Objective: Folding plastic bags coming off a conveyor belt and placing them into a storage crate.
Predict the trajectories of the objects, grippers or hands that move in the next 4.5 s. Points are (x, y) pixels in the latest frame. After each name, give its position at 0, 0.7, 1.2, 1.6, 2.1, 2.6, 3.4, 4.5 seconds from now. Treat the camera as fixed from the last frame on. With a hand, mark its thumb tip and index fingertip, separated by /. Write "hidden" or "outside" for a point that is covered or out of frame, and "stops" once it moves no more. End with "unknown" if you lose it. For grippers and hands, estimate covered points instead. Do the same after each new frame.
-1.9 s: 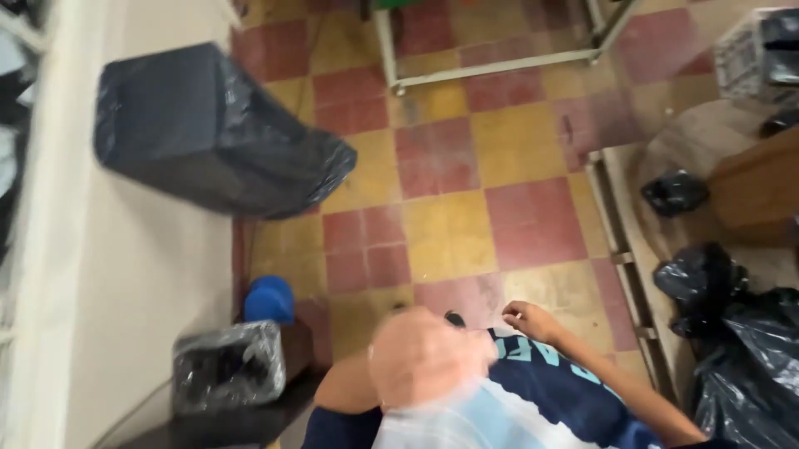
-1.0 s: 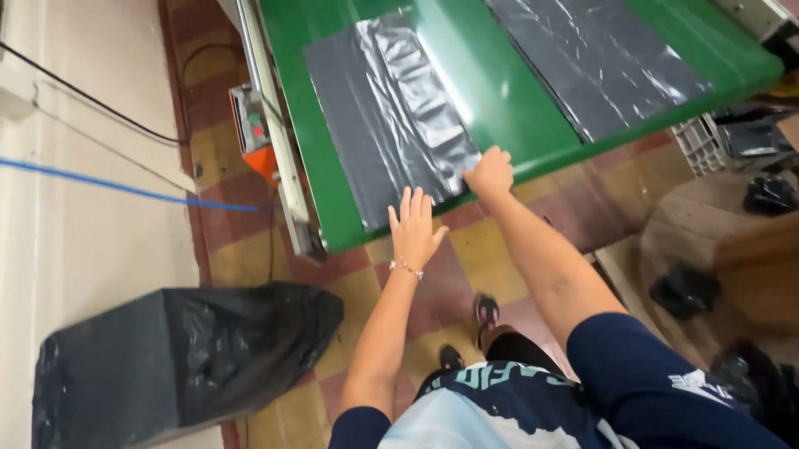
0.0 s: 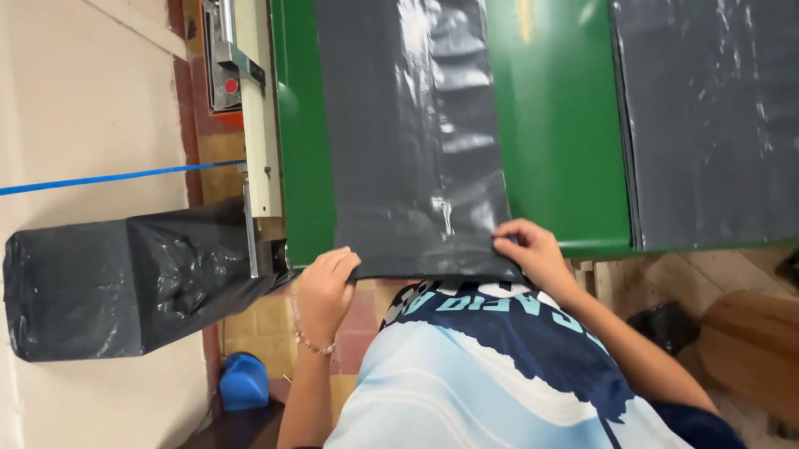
black plastic bag: (412, 137) (405, 53) (403, 47) (396, 92) (393, 113) (435, 124) stops
black plastic bag: (712, 118) (712, 118) (712, 118) (712, 118) (712, 118) (712, 118) (667, 91) (666, 56)
left hand: (347, 266)/(358, 257) (329, 15)/(323, 11) (371, 28)/(376, 36) (289, 92)/(327, 96) (343, 160)/(338, 157) (401, 91)/(408, 126) (651, 273)/(696, 235) outside
right hand: (497, 243)/(496, 232) (454, 3)/(472, 5) (452, 8)/outside (465, 106)/(461, 111) (435, 158)/(418, 133) (451, 150)/(445, 148) (784, 203)/outside outside

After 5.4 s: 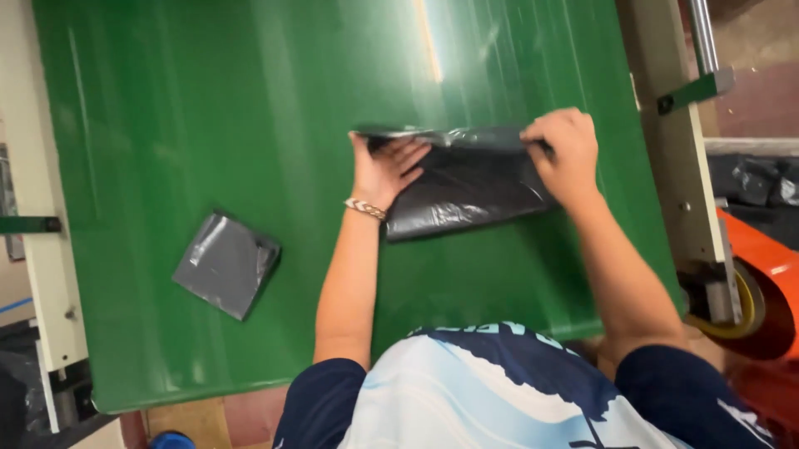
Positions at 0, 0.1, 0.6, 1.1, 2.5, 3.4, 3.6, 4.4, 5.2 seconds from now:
black plastic bag: (227, 264) (227, 264) (227, 264) (227, 264) (244, 264) (503, 399) outside hidden hidden
black plastic bag: (459, 178) (459, 185) (459, 188) (482, 212) (269, 233) (508, 349) outside hidden hidden
left hand: (356, 131)/(409, 137) (349, 146)/(399, 151) (407, 250)/(397, 223) (467, 265)/(452, 255) (209, 238)/(187, 227) outside outside outside outside
right hand: (526, 140)/(523, 135) (534, 184)/(527, 184) (527, 214)/(524, 216) (457, 276)/(447, 259) (247, 273)/(260, 257) (543, 442)/(560, 427) outside outside outside

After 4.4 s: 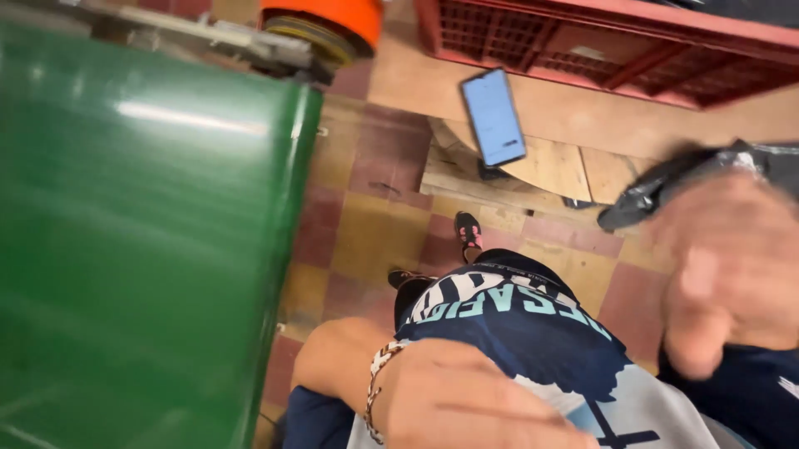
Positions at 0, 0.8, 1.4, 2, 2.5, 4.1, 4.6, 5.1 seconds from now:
black plastic bag: hidden hidden hidden hidden outside outside outside (109, 230)
smartphone: (493, 117) (493, 117) (493, 117) (487, 107) (458, 124) hidden hidden hidden
left hand: (524, 441)/(563, 434) (599, 135)/(584, 142) (444, 159)/(445, 166) (382, 310)/(385, 311) (307, 367)/(316, 378) (307, 420)/(311, 423) (224, 363)/(226, 358) (257, 300)/(208, 291)
right hand: (770, 331)/(730, 232) (636, 216)/(617, 212) (510, 186)/(514, 157) (463, 125)/(512, 83) (431, 142)/(476, 92) (166, 89)/(170, 89) (176, 174)/(173, 151) (225, 180)/(235, 140)

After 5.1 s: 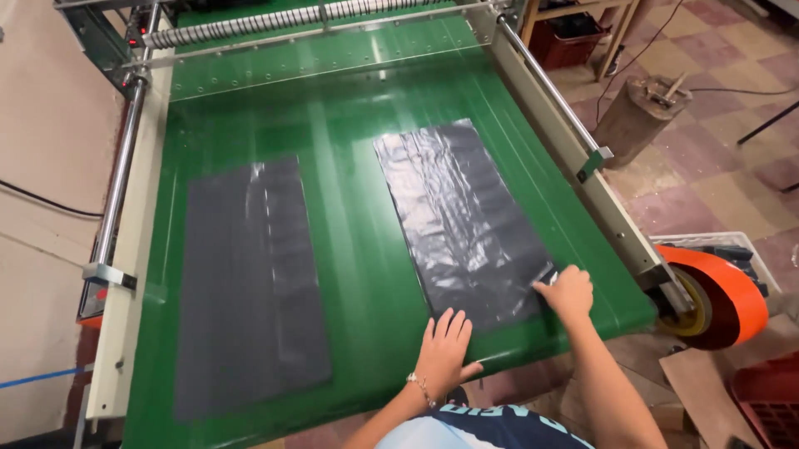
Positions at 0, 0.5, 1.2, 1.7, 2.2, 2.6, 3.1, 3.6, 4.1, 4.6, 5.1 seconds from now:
black plastic bag: (464, 224) (468, 236) (463, 241) (458, 236) (456, 230) (463, 256) (464, 259) (468, 259) (481, 277) (480, 270) (480, 270)
left hand: (480, 369)/(469, 324) (472, 340)/(462, 324) (410, 214)/(407, 213) (409, 202)/(394, 194) (392, 220)/(425, 228) (390, 252)/(397, 251) (468, 270)/(454, 239) (437, 302)/(428, 298) (452, 255)/(444, 270) (409, 371)/(383, 330) (235, 435)/(217, 415)
right hand: (533, 282)/(568, 276) (554, 269)/(571, 254) (546, 181)/(515, 203) (483, 192)/(494, 167) (492, 195)/(493, 180) (526, 267)/(516, 261) (456, 261)/(458, 234) (463, 303)/(456, 266) (503, 296)/(493, 293) (448, 339)/(448, 316) (312, 408)/(301, 380)

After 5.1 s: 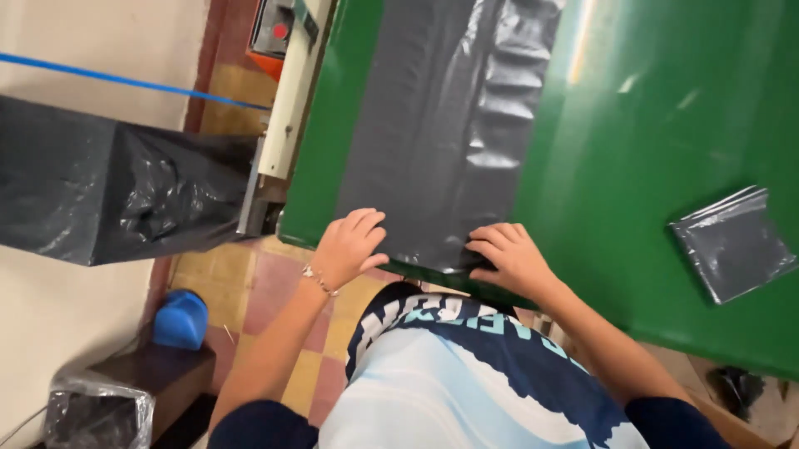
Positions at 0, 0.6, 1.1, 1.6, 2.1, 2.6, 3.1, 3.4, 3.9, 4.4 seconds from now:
black plastic bag: (443, 125) (440, 132) (440, 144) (446, 123) (460, 56) (468, 58) (468, 50) (455, 75) (453, 68) (463, 116)
left hand: (387, 260)/(378, 236) (382, 210)/(372, 210) (380, 239)/(375, 226) (376, 218)/(376, 224) (391, 1)/(395, 5) outside outside outside/(387, 14) (396, 93)/(393, 77) (452, 134)/(435, 135)
right hand: (467, 279)/(468, 249) (463, 254)/(464, 238) (488, 236)/(489, 222) (502, 234)/(499, 232) (558, 66)/(543, 68) outside outside (519, 75)/(518, 71) (515, 107)/(515, 96) (439, 156)/(432, 142)

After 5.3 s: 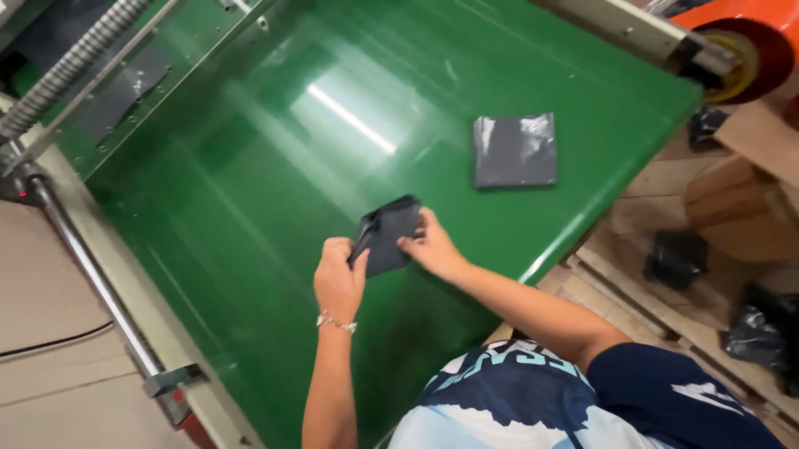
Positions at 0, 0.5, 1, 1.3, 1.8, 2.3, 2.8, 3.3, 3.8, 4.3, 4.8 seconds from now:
black plastic bag: (514, 151) (515, 152) (516, 157) (593, 163) (670, 227) outside outside hidden hidden hidden hidden
black plastic bag: (387, 236) (517, 143) (523, 147) (610, 154) (688, 222) outside outside outside outside outside outside
left hand: (366, 248)/(351, 253) (494, 141)/(475, 149) (487, 150)/(472, 143) (572, 164)/(576, 149) (632, 246)/(628, 222) (726, 245)/(726, 235) (771, 244)/(771, 239) (787, 247)/(784, 243) (755, 268)/(748, 260) (723, 292)/(717, 283) (694, 297)/(693, 288)
right hand: (399, 245)/(407, 220) (537, 147)/(551, 114) (544, 152)/(558, 113) (600, 161)/(616, 106) (707, 212)/(702, 201) outside outside outside outside outside outside

